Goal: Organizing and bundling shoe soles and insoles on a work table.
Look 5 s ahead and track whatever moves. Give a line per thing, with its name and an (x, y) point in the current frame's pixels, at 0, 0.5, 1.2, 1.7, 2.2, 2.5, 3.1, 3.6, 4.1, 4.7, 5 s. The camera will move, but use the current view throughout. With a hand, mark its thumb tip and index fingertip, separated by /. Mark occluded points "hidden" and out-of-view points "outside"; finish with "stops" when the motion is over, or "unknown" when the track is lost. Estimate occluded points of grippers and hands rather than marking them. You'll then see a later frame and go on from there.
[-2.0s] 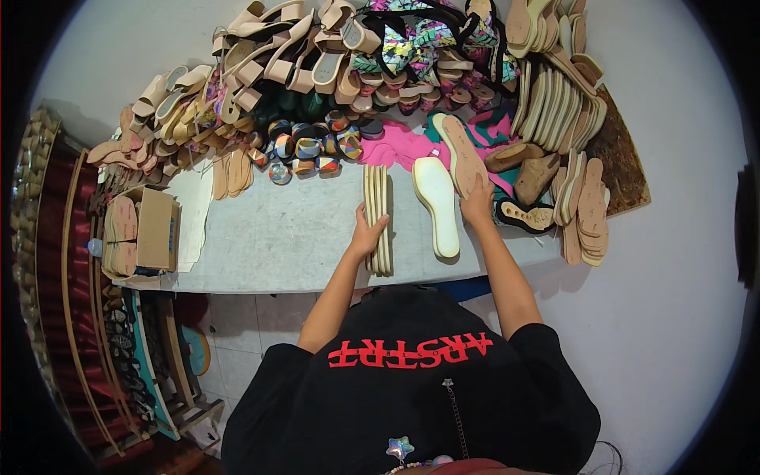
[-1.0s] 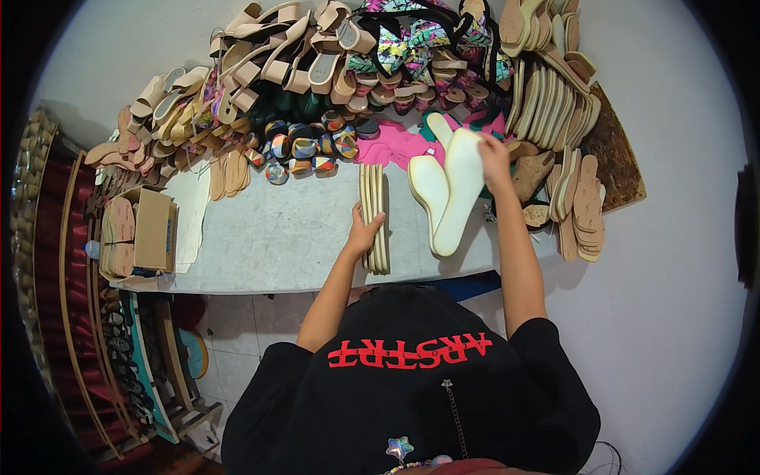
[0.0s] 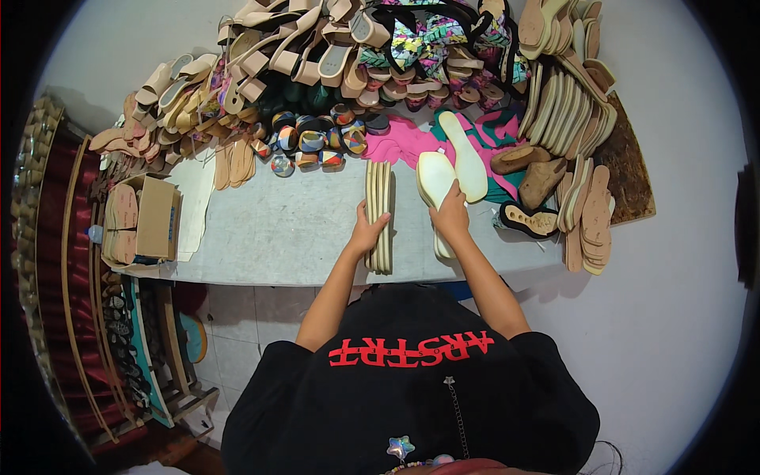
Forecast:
bunch of cream-edged soles: (379, 216) (379, 217) (374, 216) (362, 215) (369, 220) (373, 220) (378, 218) (379, 218) (380, 216) (383, 205) (382, 205)
cream and tan sole: (464, 157) (465, 155) (485, 139) (378, 242) (367, 237) (369, 237) (380, 230) (376, 227) (383, 223) hidden hidden
left hand: (389, 215)/(367, 202) (388, 215)/(368, 202) (383, 213)/(369, 203) (369, 212)/(363, 204) (378, 218)/(362, 206) (378, 217)/(368, 206) (379, 211)/(370, 205) (390, 223)/(372, 203) (391, 223)/(374, 203) (395, 212)/(377, 195) (391, 211)/(375, 195)
right hand: (433, 211)/(460, 181) (452, 189)/(473, 170) (471, 173)/(503, 149) (405, 200)/(392, 167) (387, 203)/(393, 186) (379, 214)/(389, 212) (387, 209)/(399, 194) (389, 214)/(393, 199) (391, 212)/(395, 194) (509, 194)/(528, 184) (553, 215)/(581, 211)

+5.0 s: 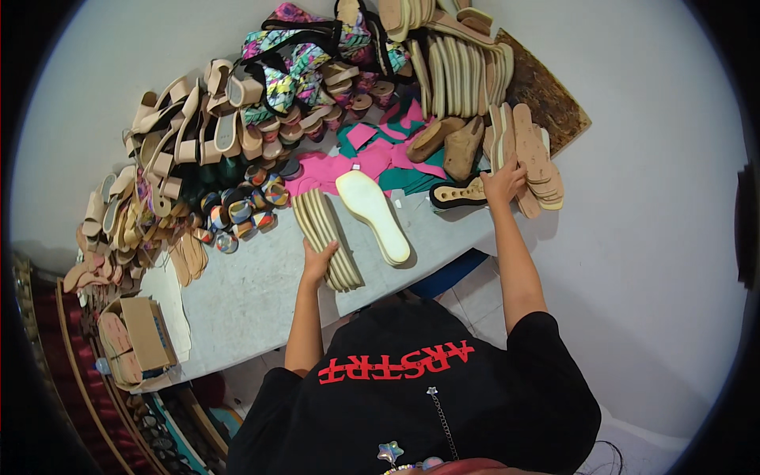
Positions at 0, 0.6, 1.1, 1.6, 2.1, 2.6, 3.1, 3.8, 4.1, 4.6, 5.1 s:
cream and tan sole: (507, 145) (493, 139) (419, 195) (401, 183) (400, 185) (371, 208) stops
cream and tan sole: (501, 146) (488, 141) (405, 201) (393, 212) (393, 212) (393, 212) (393, 212) (386, 166) (365, 191) (317, 256) (318, 256)
cream and tan sole: (495, 147) (482, 144) (400, 203) hidden hidden hidden hidden (381, 229) stops
right hand: (489, 175)/(516, 158) (497, 170)/(512, 166) (430, 136)/(418, 140) (397, 136)/(403, 131) (398, 197)/(408, 177) (375, 214)/(383, 185) (376, 217)/(385, 190) (406, 164)/(407, 156) (384, 177)/(390, 160) (327, 242)/(336, 233) (335, 247)/(336, 228)

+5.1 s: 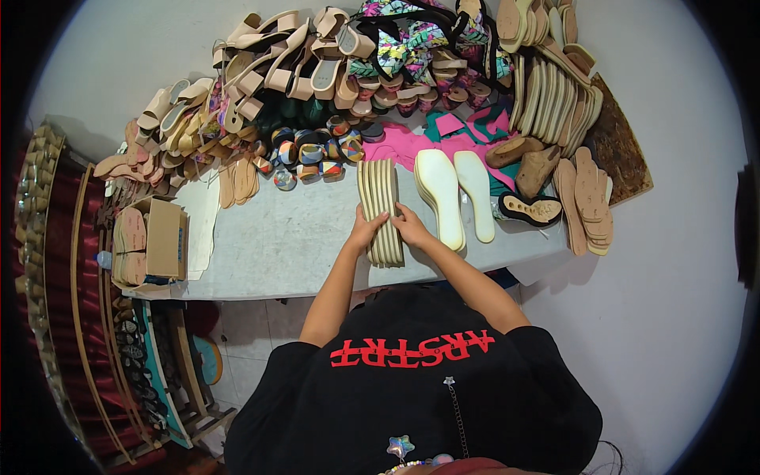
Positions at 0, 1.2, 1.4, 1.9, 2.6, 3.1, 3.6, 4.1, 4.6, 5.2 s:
cream and tan sole: (476, 195) (474, 183) (467, 175) (445, 193) stops
cream and tan sole: hidden hidden hidden hidden hidden hidden hidden hidden (565, 150) (482, 147)
cream and tan sole: hidden hidden hidden hidden hidden hidden hidden hidden (570, 149) (487, 145)
cream and tan sole: (589, 184) (589, 184) (589, 184) (589, 184) (589, 184) (589, 184) (589, 184) (587, 184) (573, 148) (493, 143)
right hand: (391, 219)/(397, 203) (470, 194)/(482, 174) (460, 184)/(485, 160) (439, 203)/(460, 179) (436, 220)/(464, 184) (455, 200)/(487, 178) (575, 210)/(602, 197) (580, 218)/(600, 199) (580, 187)/(582, 178) (502, 166)/(497, 162)

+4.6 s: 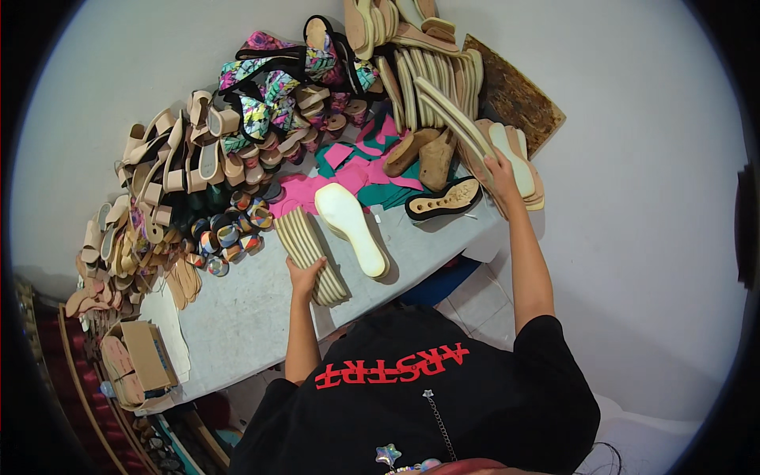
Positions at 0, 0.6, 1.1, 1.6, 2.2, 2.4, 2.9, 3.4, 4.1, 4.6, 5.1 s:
bunch of cream-edged soles: (309, 255) (310, 262) (306, 265) (306, 265) (305, 265) (303, 268) (293, 281) (301, 278) stops
cream and tan sole: (452, 128) (370, 165) (366, 171) (364, 178) hidden hidden hidden hidden hidden hidden hidden
cream and tan sole: (457, 125) (374, 160) (373, 154) (373, 144) (360, 177) stops
cream and tan sole: (462, 121) (378, 156) (378, 147) (377, 138) (360, 160) (386, 198) (307, 269) (315, 273) (316, 269) (315, 269) hidden
left hand: (323, 259)/(295, 253) (323, 265)/(296, 257) (320, 269)/(293, 261) (320, 269)/(294, 261) (319, 269)/(294, 261) (316, 272)/(295, 263) (309, 282)/(289, 271) (313, 283)/(288, 271) (316, 277)/(293, 270) (313, 275)/(290, 270) (319, 268)/(278, 271)
right hand: (484, 156)/(485, 145) (395, 174)/(393, 170) (394, 170)/(392, 164) (401, 166)/(399, 159) (413, 161)/(410, 159) (393, 153)/(387, 150) (297, 233)/(305, 231) (316, 291)/(322, 259) (320, 270)/(316, 255) (324, 272)/(320, 255) (329, 271)/(324, 264)

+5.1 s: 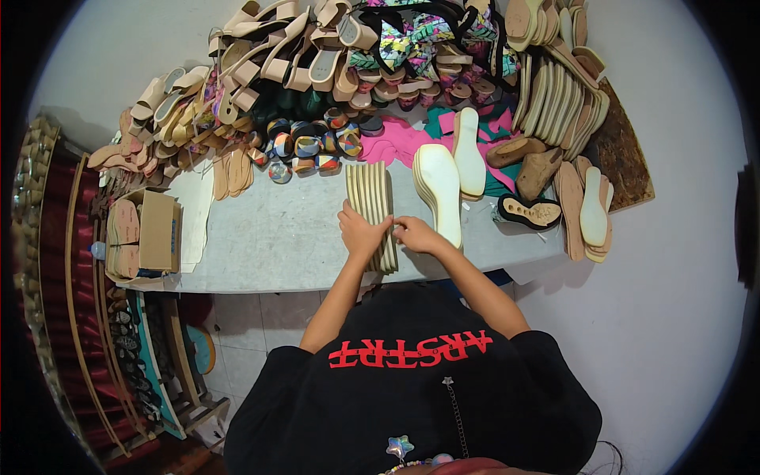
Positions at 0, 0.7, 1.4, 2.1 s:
cream and tan sole: (469, 152) (470, 154) (488, 156) (469, 161)
right hand: (398, 225)/(396, 216) (475, 156)/(458, 148) (484, 141)/(480, 139) (487, 162)/(490, 151)

